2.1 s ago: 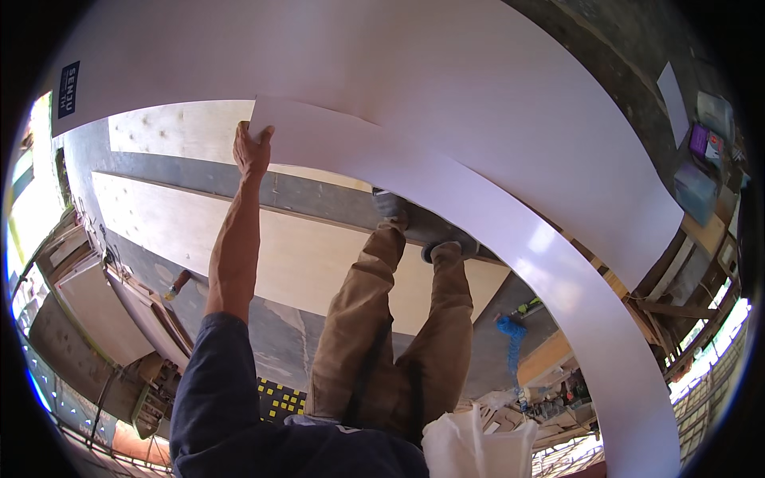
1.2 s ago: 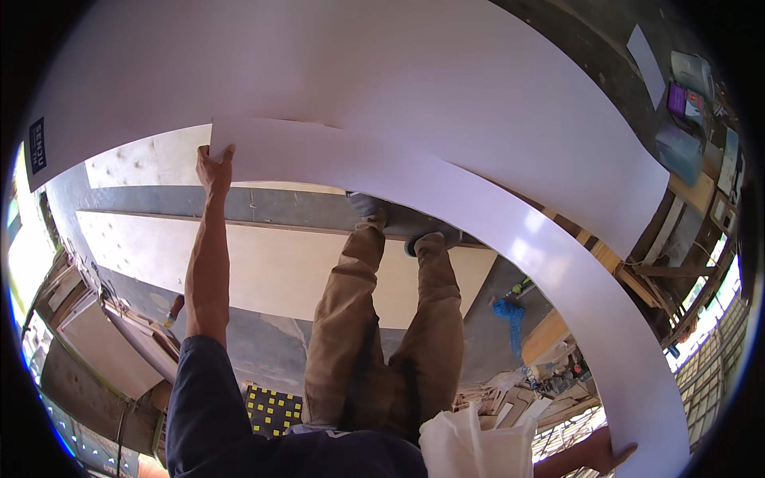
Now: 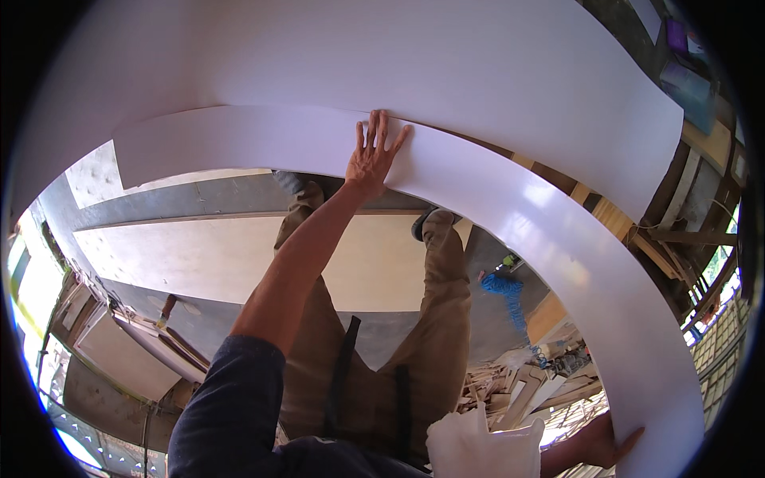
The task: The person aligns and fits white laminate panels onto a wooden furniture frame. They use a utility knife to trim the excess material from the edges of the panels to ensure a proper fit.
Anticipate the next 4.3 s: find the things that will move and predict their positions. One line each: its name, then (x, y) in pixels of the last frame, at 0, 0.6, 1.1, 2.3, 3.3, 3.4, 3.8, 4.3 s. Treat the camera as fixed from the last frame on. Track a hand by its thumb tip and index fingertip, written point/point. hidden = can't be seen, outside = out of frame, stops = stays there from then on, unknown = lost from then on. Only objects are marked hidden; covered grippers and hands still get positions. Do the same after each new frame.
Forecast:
long white laminate strip: (496, 195) (503, 189) (511, 190) (528, 190) (534, 191) (534, 190) (534, 191) (526, 185)
left hand: (379, 182)/(407, 126) (379, 185)/(398, 124) (374, 174)/(402, 130) (452, 188)/(493, 160) (489, 185)/(512, 165) (488, 186)/(511, 164) (514, 204)/(549, 183) (511, 210)/(549, 183)
right hand: (641, 432)/(660, 416) (641, 392)/(648, 386) (635, 362)/(643, 361) (621, 304)/(630, 302) (612, 279)/(613, 275) (611, 275)/(614, 273) (609, 262)/(613, 262) (647, 287)/(645, 279)

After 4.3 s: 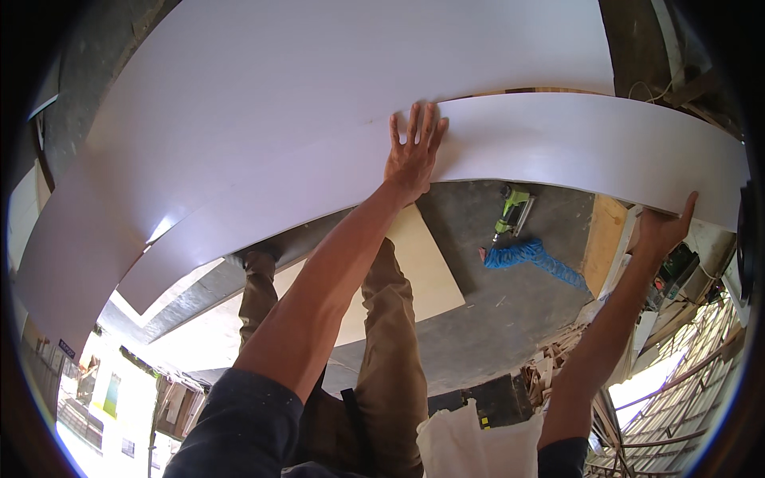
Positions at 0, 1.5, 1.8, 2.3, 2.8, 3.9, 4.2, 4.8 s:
long white laminate strip: (400, 148) (434, 142) (436, 141) (443, 139) (442, 136) (496, 128) (497, 128) (505, 128)
left hand: (424, 181)/(443, 121) (462, 145)/(475, 112) (460, 146)/(474, 110) (472, 158)/(496, 110) (475, 159)/(499, 102) (533, 153)/(541, 86) (532, 154)/(541, 87) (568, 157)/(581, 92)
right hand: (686, 189)/(679, 176) (679, 192)/(677, 179) (666, 188)/(668, 180) (658, 177)/(662, 170) (653, 175)/(655, 162) (657, 177)/(657, 161) (657, 174)/(657, 160) (651, 165)/(657, 162)

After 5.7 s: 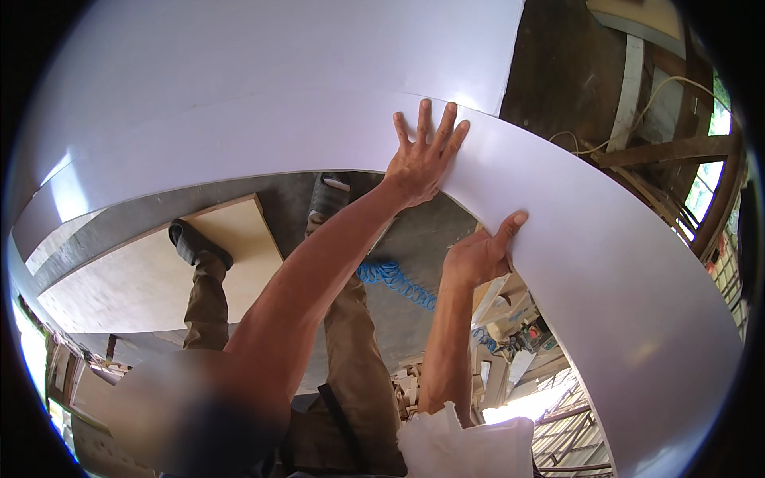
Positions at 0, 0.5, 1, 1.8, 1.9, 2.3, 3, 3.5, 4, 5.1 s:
long white laminate strip: (335, 131) (335, 136) (340, 131) (401, 188) (413, 195) (430, 208) (431, 209) (425, 210) (410, 210) (361, 149)
left hand: (432, 184)/(464, 124) (435, 181)/(464, 120) (433, 185)/(459, 123) (436, 79)/(434, 69) (435, 76)/(432, 69) (454, 76)/(513, 84) (431, 63)/(454, 53) (433, 71)/(454, 59) (430, 70)/(499, 55) (380, 111)/(374, 58)
right hand: (517, 212)/(527, 212) (524, 206)/(527, 202) (527, 213)/(532, 207) (525, 193)/(531, 184) (525, 191)/(532, 184) (521, 189)/(526, 184) (524, 187)/(529, 184) (524, 189)/(530, 184) (527, 188)/(535, 188) (518, 182)/(526, 178)

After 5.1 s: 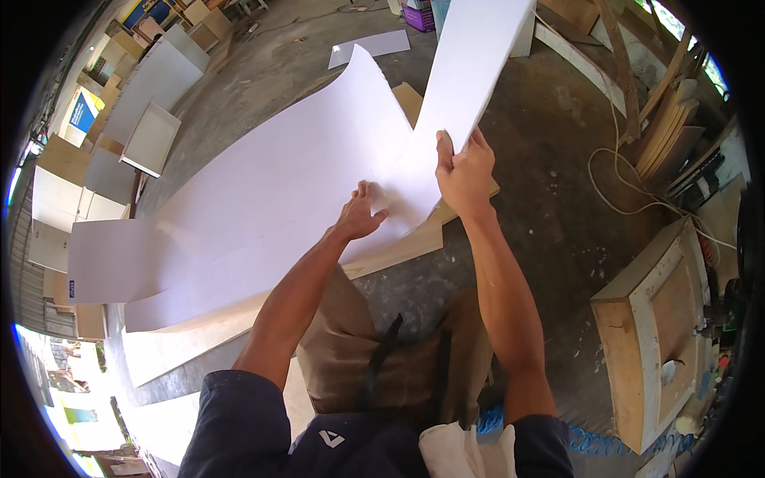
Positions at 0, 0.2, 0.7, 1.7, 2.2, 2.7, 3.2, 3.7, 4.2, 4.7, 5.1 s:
left hand: (390, 215)/(368, 182) (411, 219)/(376, 185) (415, 241)/(390, 197) (352, 191)/(359, 141) (357, 194)/(375, 138) (365, 191)/(372, 140) (368, 188)/(367, 142) (366, 192)/(326, 166) (361, 193)/(343, 151) stops
right hand: (441, 139)/(443, 131) (434, 143)/(438, 124) (438, 143)/(442, 130) (418, 206)/(427, 208) (421, 212)/(425, 208) (421, 210)/(424, 206) (422, 209)/(425, 206) (421, 211)/(429, 214) (420, 209)/(427, 209) (422, 209)/(428, 217) (421, 216)/(422, 212)

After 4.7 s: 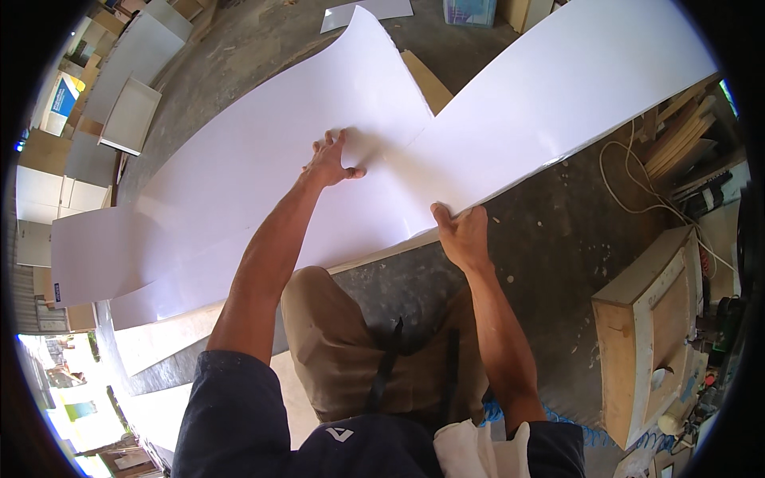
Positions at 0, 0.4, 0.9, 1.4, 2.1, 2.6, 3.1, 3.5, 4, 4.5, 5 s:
long white laminate strip: (377, 210) (378, 211) (384, 214) (418, 240) (422, 257) (413, 240) (394, 216) (382, 211) (358, 215) (343, 222) (344, 236)
left hand: (362, 179)/(340, 130) (358, 177)/(339, 129) (361, 178)/(343, 129) (363, 180)/(384, 122) (359, 183)/(384, 121) (365, 181)/(362, 115) (363, 184)/(343, 125) (348, 169)/(328, 141) (348, 211)/(331, 185) (287, 286)/(257, 232) (288, 279)/(253, 231)
right hand: (437, 206)/(443, 215) (436, 215)/(436, 208) (466, 154)/(464, 155) (463, 153)/(464, 155) (460, 150)/(461, 153) (469, 159)/(469, 160) (579, 179)/(561, 155) (561, 173)/(523, 153) (338, 216)/(343, 179) (305, 265)/(290, 213) (280, 285)/(259, 235)

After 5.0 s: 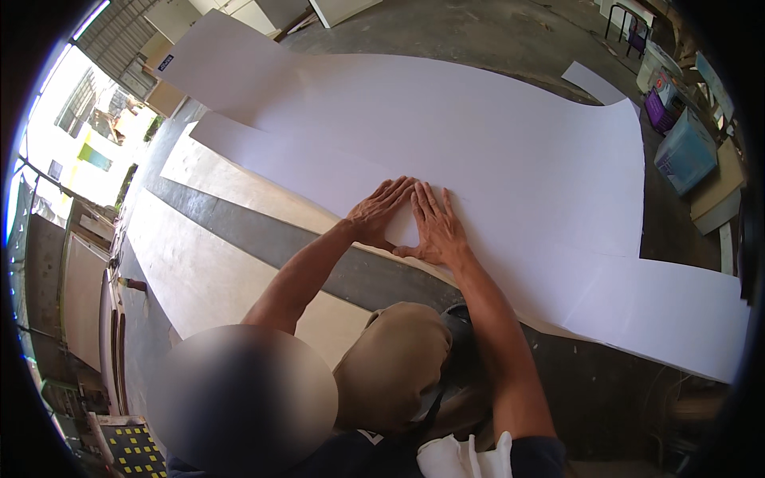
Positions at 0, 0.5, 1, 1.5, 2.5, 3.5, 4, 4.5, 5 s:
long white laminate strip: (490, 265) (491, 261) (463, 233) (425, 219) (384, 217) (260, 146) (248, 130) (260, 148) (260, 146)
left hand: (399, 248)/(409, 183) (401, 252)/(411, 180) (362, 187)/(354, 161) (331, 178)/(300, 173) (320, 188)/(289, 200) (208, 131)/(199, 124) (207, 132)/(198, 131) (204, 126)/(203, 130) (216, 122)/(207, 120)
right hand: (392, 249)/(413, 191) (420, 224)/(448, 185) (427, 231)/(443, 197) (374, 169)/(386, 132) unknown

